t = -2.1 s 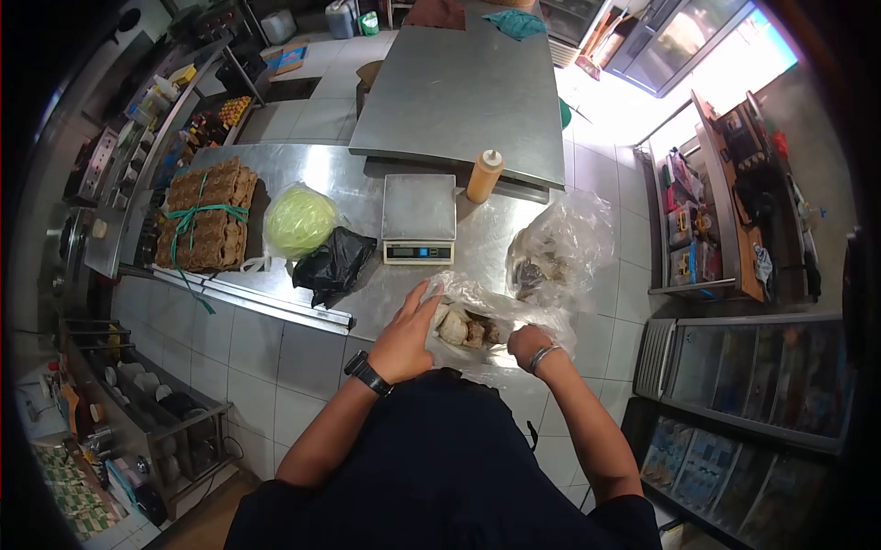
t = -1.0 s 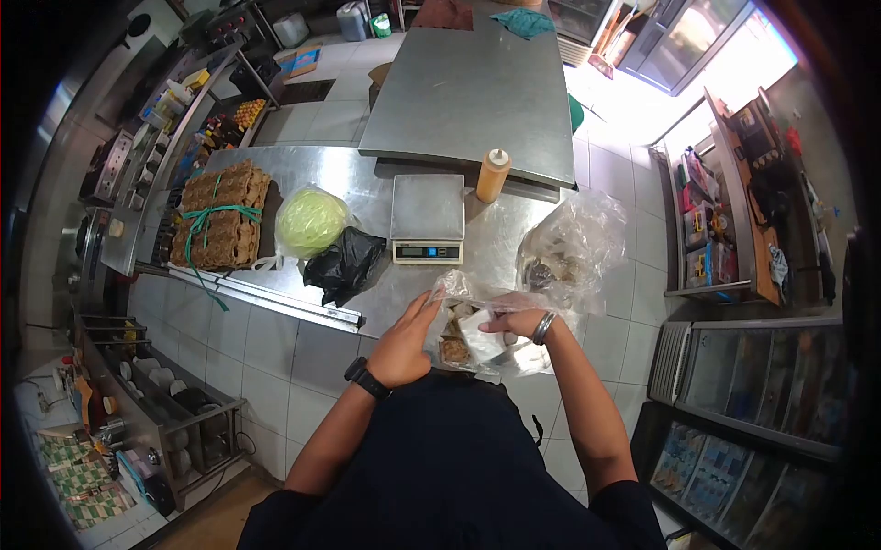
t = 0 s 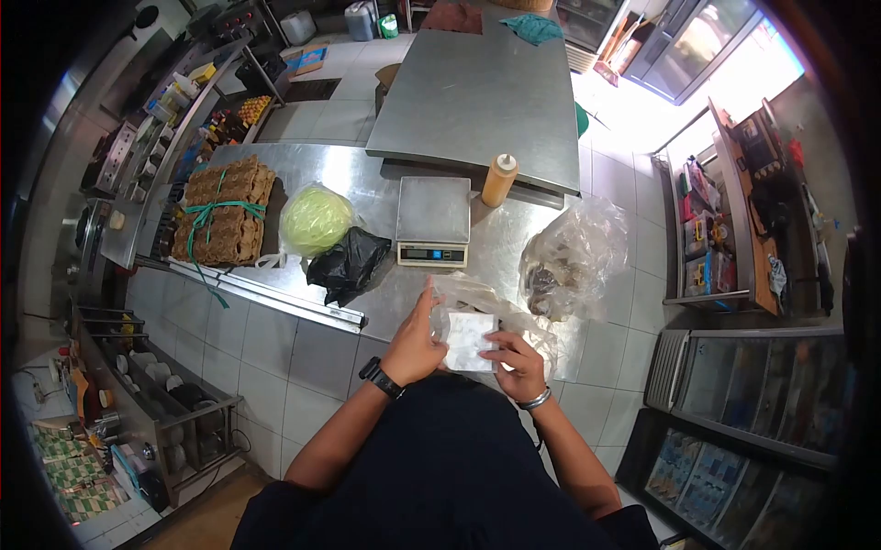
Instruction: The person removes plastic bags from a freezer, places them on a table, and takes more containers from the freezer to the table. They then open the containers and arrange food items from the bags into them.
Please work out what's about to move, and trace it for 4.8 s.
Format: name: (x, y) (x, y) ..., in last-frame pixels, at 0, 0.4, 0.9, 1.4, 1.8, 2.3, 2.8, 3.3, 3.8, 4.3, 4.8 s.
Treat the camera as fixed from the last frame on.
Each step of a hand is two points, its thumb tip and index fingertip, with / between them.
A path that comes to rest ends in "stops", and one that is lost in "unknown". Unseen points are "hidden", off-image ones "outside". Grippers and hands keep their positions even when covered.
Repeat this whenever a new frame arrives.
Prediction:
clear plastic bag of food pieces: (485, 323) (481, 329) (487, 332) (491, 330) (498, 329) (510, 328) (517, 327) (533, 267) (496, 316) (504, 280) (508, 299)
left hand: (441, 340)/(426, 272) (417, 349)/(434, 291) (441, 360)/(455, 299) (432, 346)/(441, 281) (410, 336)/(417, 317) (458, 312)/(451, 309) (504, 301)/(518, 284) (369, 317)/(335, 302) (378, 328)/(329, 286) (447, 323)/(391, 255) (462, 327)/(452, 294)
right hand: (498, 357)/(484, 349) (536, 325)/(539, 326) (502, 329)/(503, 322) (533, 385)/(543, 347) (594, 330)/(597, 327) (566, 315)/(564, 281) (546, 319)/(545, 309) (720, 402)/(715, 408) (764, 402)/(764, 410) (741, 405)/(743, 412) (603, 338)/(592, 341)

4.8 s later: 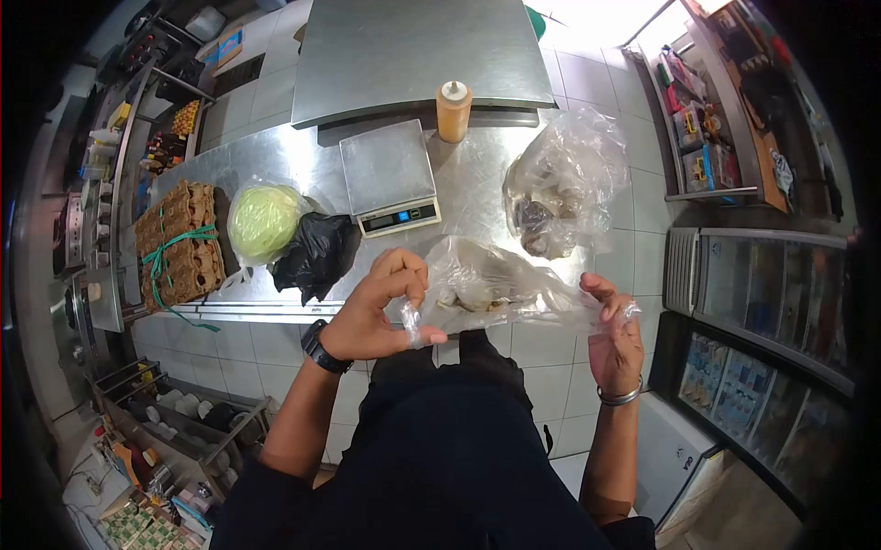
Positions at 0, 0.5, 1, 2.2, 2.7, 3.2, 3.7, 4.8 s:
clear plastic bag of food pieces: (489, 286) (485, 292) (486, 289) (504, 341) (504, 335) (499, 332) (488, 284) hidden
left hand: (439, 334)/(413, 299) (457, 306)/(446, 268) (447, 301)/(448, 273) (511, 290)/(509, 272) (483, 297)/(490, 277) (472, 306)/(468, 294) (400, 253)/(387, 226) (534, 297)/(551, 266)
right hand: (619, 313)/(606, 315) (562, 313)/(553, 302) (558, 332)/(551, 323) (514, 294)/(511, 277) (487, 308)/(479, 310) (485, 294)/(482, 292) (581, 290)/(600, 275) (465, 503)/(466, 501)

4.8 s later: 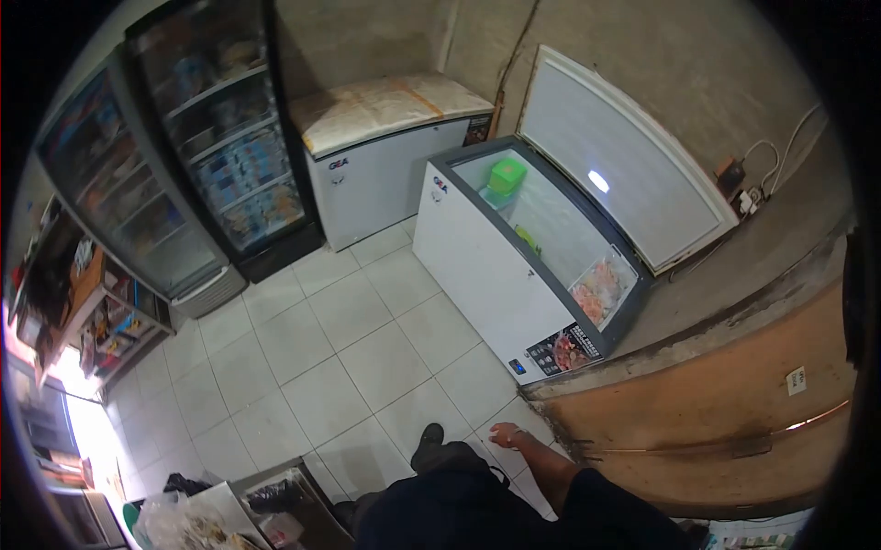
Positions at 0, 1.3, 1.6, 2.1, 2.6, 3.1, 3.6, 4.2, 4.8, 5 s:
small steel pan covered in plastic wrap: hidden (527, 262) (527, 262) (527, 262) (529, 262) (501, 223) (472, 198) stops
left hand: (234, 549)/(213, 549) (459, 159)/(449, 152) (464, 165)/(443, 159) (464, 169)/(448, 160) (466, 167)/(451, 161) unknown
right hand: (488, 436)/(490, 428) (524, 230)/(528, 228) (539, 233)/(540, 237) (511, 284)/(512, 288) (527, 266)/(526, 273) (500, 234)/(505, 237) (475, 211)/(478, 215) (531, 252)/(540, 254) (536, 250)/(538, 252) (516, 257)/(522, 260)

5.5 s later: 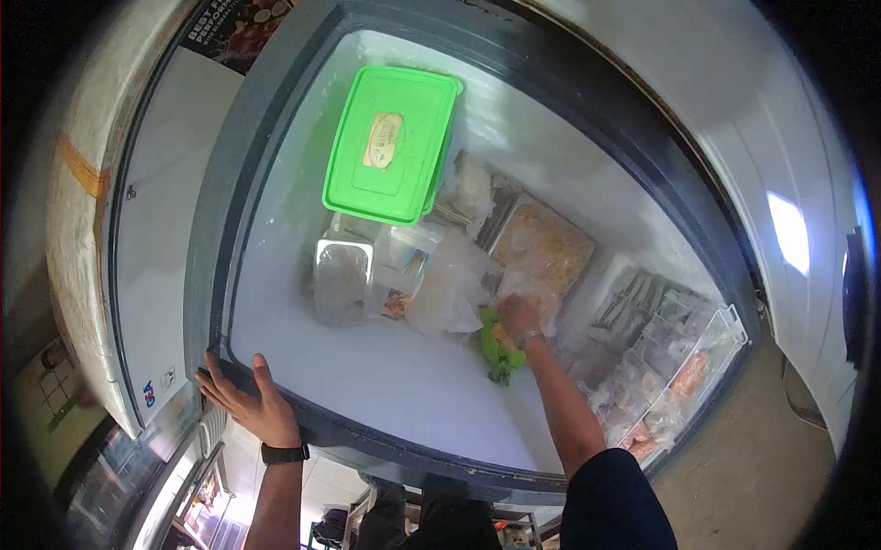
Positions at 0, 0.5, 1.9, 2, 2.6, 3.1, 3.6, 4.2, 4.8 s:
small steel pan covered in plastic wrap: (343, 279) (343, 279) (343, 279) (343, 279) (342, 288) (185, 411) (165, 411) (177, 377) (180, 376)
left hand: (255, 356)/(208, 351) (257, 358)/(215, 348) (258, 360)/(218, 347) (259, 357)/(217, 347) (258, 361)/(215, 350) (216, 441)/(184, 401) (233, 413)/(177, 430) (223, 379)/(209, 376) (221, 378)/(209, 370)
right hand: (498, 305)/(508, 299) (484, 234)/(484, 228) (476, 227)/(486, 221) (478, 224)/(488, 216) (365, 290)/(373, 279) (218, 384)/(239, 381) (178, 404)/(199, 388) (441, 207)/(449, 181) (419, 202)/(433, 153)

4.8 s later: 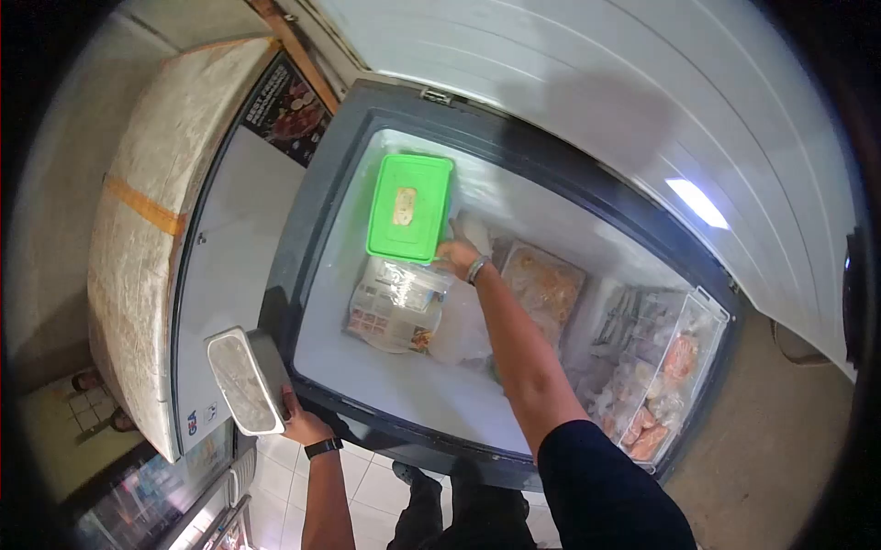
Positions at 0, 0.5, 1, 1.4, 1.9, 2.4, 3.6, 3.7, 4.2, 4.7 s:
small steel pan covered in plastic wrap: (248, 381) (243, 383) (213, 436) outside outside outside outside outside outside outside
green lidded container with a label: (410, 206) (406, 228) (496, 392) outside outside outside outside outside outside outside
teal-green container with a green lid: hidden hidden (450, 345) outside outside outside outside outside outside outside
left hand: (284, 384)/(271, 382) (288, 383)/(279, 381) (272, 406)/(259, 391) outside outside outside outside outside outside outside
right hand: (432, 251)/(438, 214) (425, 258)/(418, 247) (498, 384)/(492, 352) outside/(356, 539) outside outside outside outside outside outside

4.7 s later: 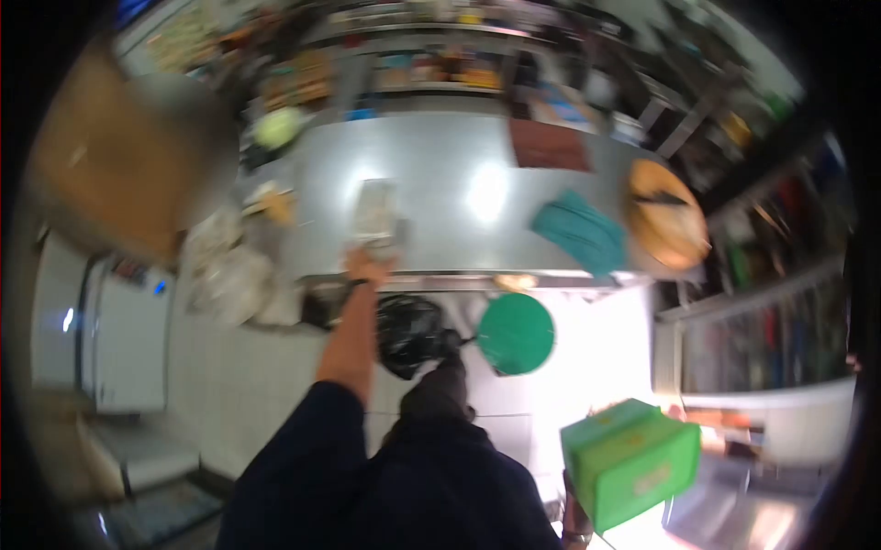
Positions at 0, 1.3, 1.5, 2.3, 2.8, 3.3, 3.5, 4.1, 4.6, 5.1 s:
small steel pan covered in plastic wrap: (374, 212) (369, 168) (350, 138) stops
green lidded container with a label: (643, 474) (445, 146) (407, 127) (398, 124) (398, 124) (398, 124) (398, 124) (396, 124) (448, 141) (504, 202)
teal-green container with a green lid: (606, 429) hidden hidden (399, 166) stops
teal cloth: (581, 232) (581, 232) (581, 232) (583, 225) (648, 124) (647, 158) stops
reddish-brown cloth: (549, 144) (549, 144) (549, 144) (549, 144) (549, 144) (550, 142) (547, 146) (668, 162) stops
left hand: (393, 254)/(361, 244) (377, 201)/(340, 194) (355, 167)/(324, 160) (488, 203)/(473, 188) (549, 164)/(541, 152) (510, 210)/(495, 202) (476, 191)/(448, 175) (426, 131)/(375, 121) (472, 157)/(429, 137) (518, 228)/(485, 198)
right hand: (587, 479)/(591, 464) (458, 189)/(457, 175) (432, 165)/(436, 158) (577, 233)/(583, 219) (662, 124)/(656, 116) (585, 149)/(582, 131) (571, 165)/(562, 153) (678, 153)/(672, 148) (566, 147)/(563, 136) (530, 179)/(537, 170)

